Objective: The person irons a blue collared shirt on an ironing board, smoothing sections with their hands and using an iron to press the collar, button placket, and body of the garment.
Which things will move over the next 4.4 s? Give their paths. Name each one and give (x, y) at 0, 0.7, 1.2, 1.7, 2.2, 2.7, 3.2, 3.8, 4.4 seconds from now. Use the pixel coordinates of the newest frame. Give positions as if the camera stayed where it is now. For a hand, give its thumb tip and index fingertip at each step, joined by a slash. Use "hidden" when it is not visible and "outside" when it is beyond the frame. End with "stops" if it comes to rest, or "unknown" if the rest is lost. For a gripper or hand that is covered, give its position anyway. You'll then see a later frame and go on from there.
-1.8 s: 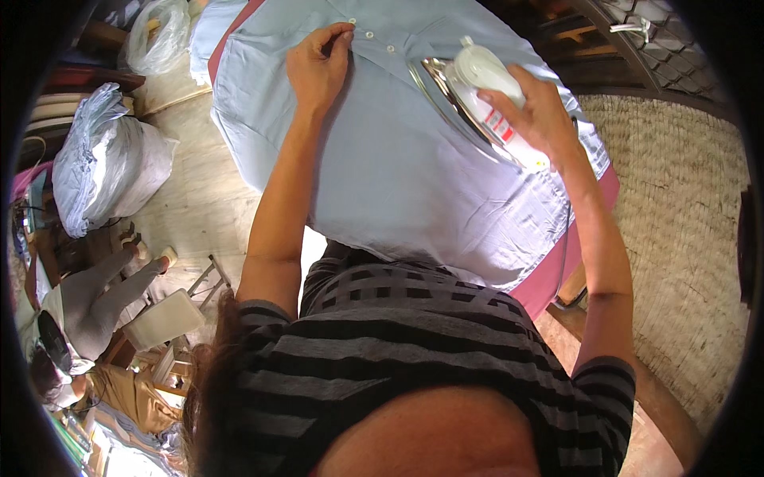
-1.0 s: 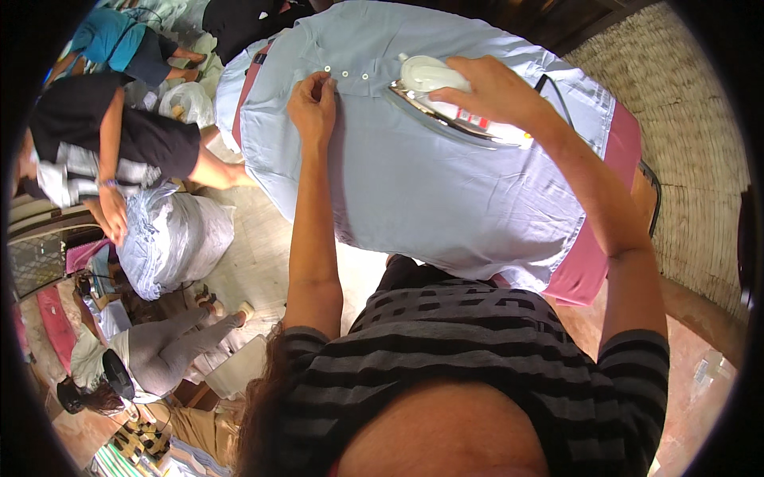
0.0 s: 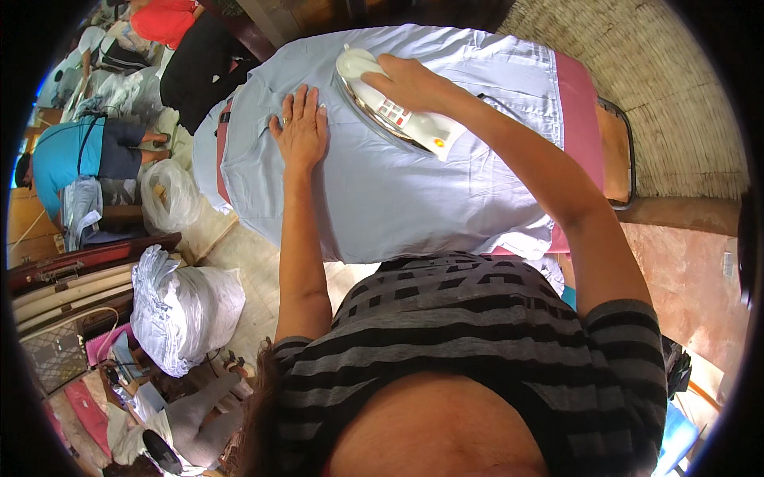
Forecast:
white electric iron: (394, 105) (502, 149) (501, 130) (530, 138) (545, 185) (564, 136) (569, 125) (523, 93) (522, 92)
light blue buttoned shirt: (382, 161) (411, 155) stops
left hand: (322, 110)/(313, 90) (402, 115)/(392, 88) (397, 118)/(385, 90) (398, 119)/(386, 90) (395, 120)/(384, 90) (449, 114)/(426, 84) (443, 113)/(424, 83) (417, 108)/(396, 83) (412, 111)/(397, 84)
right hand: (364, 79)/(385, 80) (507, 121)/(514, 141) (505, 116)/(503, 105) (542, 119)/(543, 129) (558, 165)/(560, 181) (568, 111)/(565, 106) (568, 115)/(562, 99) (514, 79)/(515, 69) (522, 90)/(520, 78)

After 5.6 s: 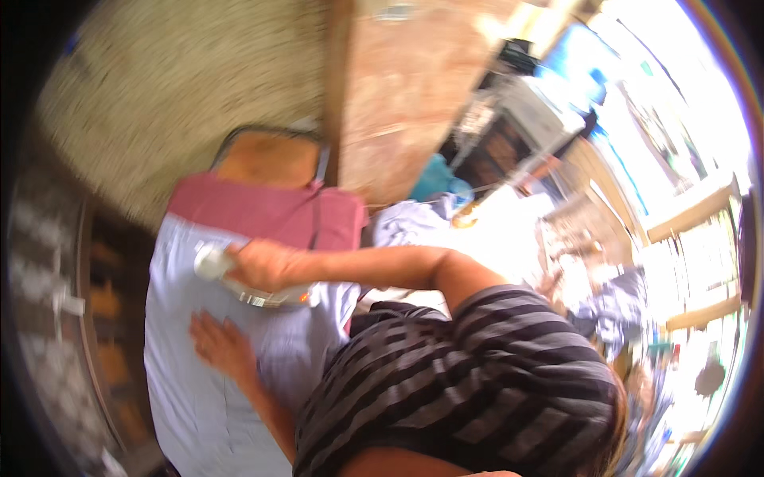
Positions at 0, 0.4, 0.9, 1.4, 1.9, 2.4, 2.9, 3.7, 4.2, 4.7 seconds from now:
white electric iron: (257, 284) (234, 276) (239, 277) (239, 280) (241, 277) (237, 280) (232, 280) (231, 279) (225, 282) (239, 264)
left hand: (226, 321)/(201, 311) (222, 321)/(197, 312) (218, 318)/(193, 310) (216, 333)/(189, 329) (214, 343)/(189, 341) (212, 346)/(188, 343) (211, 349)/(187, 346) (214, 348)/(187, 347) (214, 349)/(186, 350) (217, 348)/(190, 346)
right hand: (231, 269)/(235, 251) (201, 270)/(209, 251) (208, 270)/(216, 252) (207, 270)/(215, 251) (205, 271)/(211, 248) (204, 273)/(210, 252) (202, 275)/(207, 258) (197, 274)/(207, 254) (197, 274)/(204, 257) (205, 270)/(209, 253)

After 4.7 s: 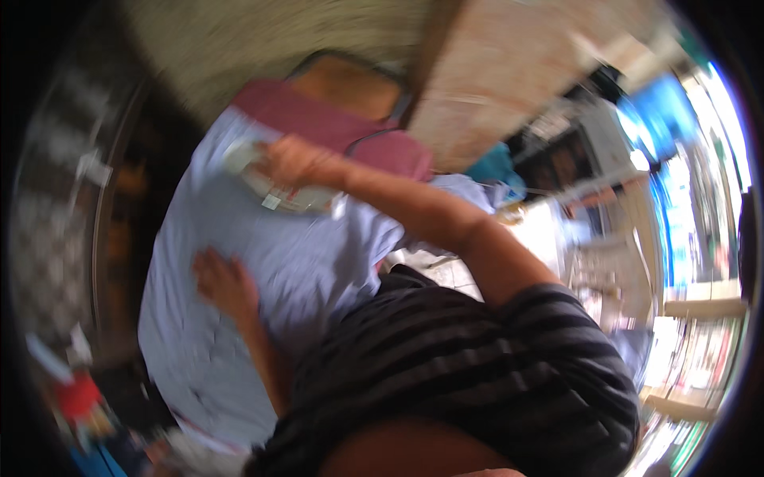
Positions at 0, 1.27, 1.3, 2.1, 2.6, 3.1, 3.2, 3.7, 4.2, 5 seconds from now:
white electric iron: (281, 182) (308, 154) (307, 154) (276, 174) (247, 204) (232, 239) (230, 242) (238, 166) (353, 76) (325, 206)
left hand: (231, 262)/(205, 253) (261, 230)/(229, 223) (262, 230)/(229, 224) (239, 261)/(211, 269) (220, 297)/(197, 306) (205, 314)/(184, 323) (205, 312)/(183, 320) (208, 310)/(185, 314) (277, 181)/(282, 159) (274, 175)/(280, 159)
right hand: (244, 179)/(253, 165) (318, 136)/(306, 131) (316, 137)/(302, 134) (272, 159)/(273, 151) (247, 193)/(251, 179) (241, 220)/(240, 208) (233, 220)/(232, 208) (211, 171)/(212, 159) (326, 54)/(344, 58) (357, 201)/(358, 196)

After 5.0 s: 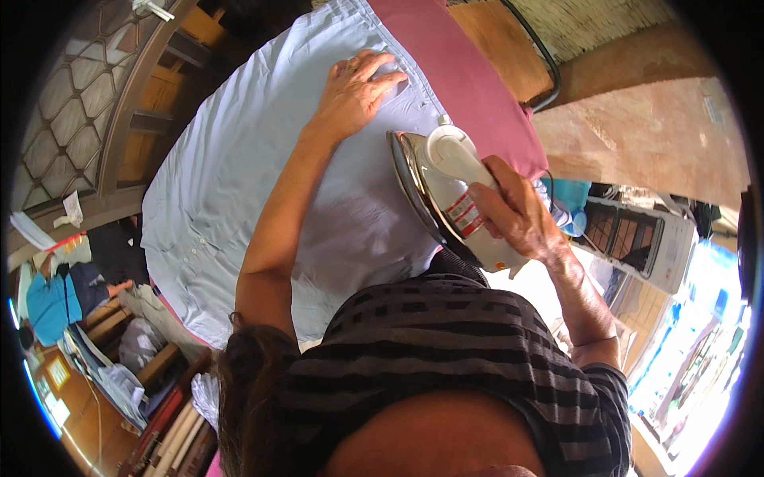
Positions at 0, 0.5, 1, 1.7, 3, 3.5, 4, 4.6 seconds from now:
white electric iron: (460, 200) (425, 190) (443, 165) (492, 140) (533, 39) stops
light blue buttoned shirt: (286, 179) (286, 179) (286, 179) (286, 179) (286, 179) (289, 196) (311, 172) (316, 177)
left hand: (385, 88)/(403, 76) (409, 80)/(411, 74) (410, 78)/(413, 71) (392, 74)/(402, 64) (451, 144)/(437, 119) (446, 130)/(437, 122) (436, 141)/(433, 130) (499, 163)/(471, 124)
right hand: (475, 190)/(474, 179) (439, 174)/(449, 182) (458, 149)/(464, 163) (515, 112)/(507, 120) (402, 5)/outside outside outside outside

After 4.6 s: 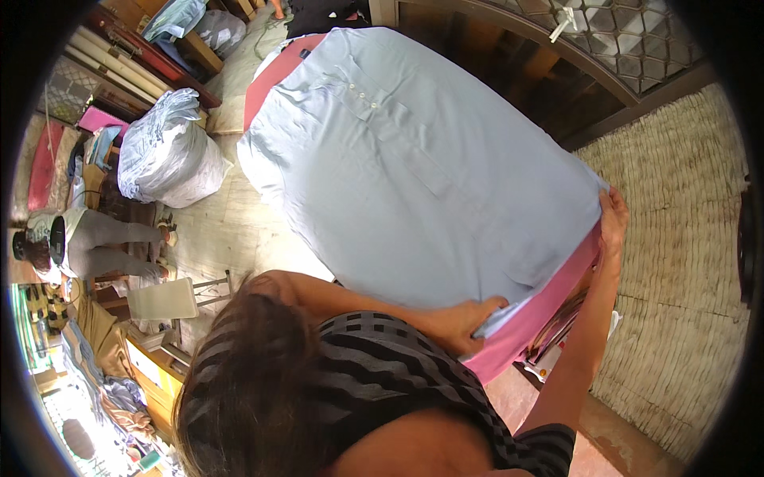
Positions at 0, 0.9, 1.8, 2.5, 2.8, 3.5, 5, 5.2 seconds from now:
light blue buttoned shirt: (424, 185) (413, 174) (399, 163) (410, 172) (415, 173) (416, 185) (433, 188) (430, 187)
left hand: (480, 339)/(506, 307) (349, 134)/(347, 122) (347, 101)/(345, 90) (373, 91)/(364, 84) (374, 91)/(365, 87) (370, 82)/(360, 84) (312, 96)/(305, 94) (310, 95)/(301, 92)
right hand: (603, 191)/(603, 186) (444, 79)/(443, 65) (377, 81)/(374, 73) (397, 97)/(395, 91) (446, 142)/(450, 139) (470, 172)/(478, 176) (322, 104)/(322, 100) (314, 115)/(310, 111)

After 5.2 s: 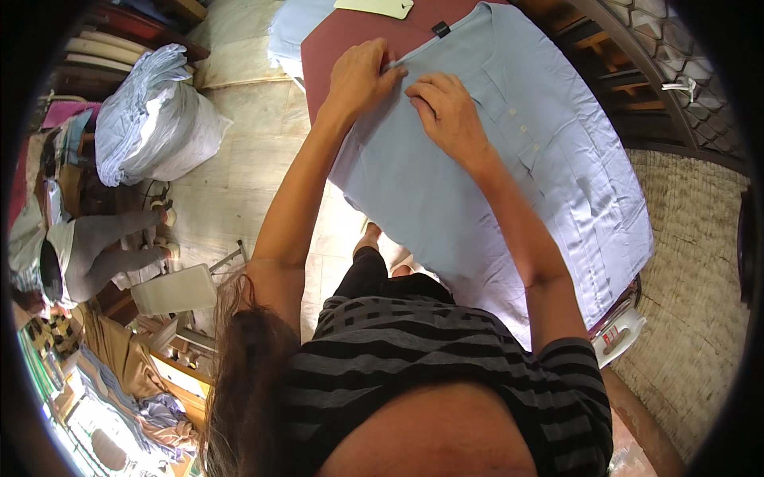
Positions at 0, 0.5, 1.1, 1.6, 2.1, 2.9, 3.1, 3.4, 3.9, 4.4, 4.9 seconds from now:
white electric iron: (616, 335) (616, 335) (616, 335) (609, 327) (614, 342) (585, 201) (582, 175) (584, 170) (589, 166) (567, 127) (564, 119)
light blue buttoned shirt: (507, 179) (509, 172) (503, 183) (503, 183) (503, 183) (491, 183) (495, 181) (498, 180) (502, 176) (493, 174) (491, 172)
left hand: (404, 66)/(386, 57) (352, 137)/(337, 140) (490, 147)/(494, 123) (552, 232)/(573, 201) (512, 110)/(520, 87) (479, 48)/(469, 46) (481, 52)/(482, 49) (483, 57)/(487, 52) (482, 65)/(491, 63) (481, 61)/(488, 59) (476, 60)/(487, 56)
right hand: (417, 99)/(412, 93) (412, 85)/(394, 68) (546, 232)/(546, 220) (618, 327)/(633, 330) (635, 331)/(626, 337) (584, 201)/(601, 197) (583, 179)/(601, 174) (590, 175)/(604, 166) (592, 168)/(607, 165) (570, 125)/(586, 119) (559, 110)/(578, 109)

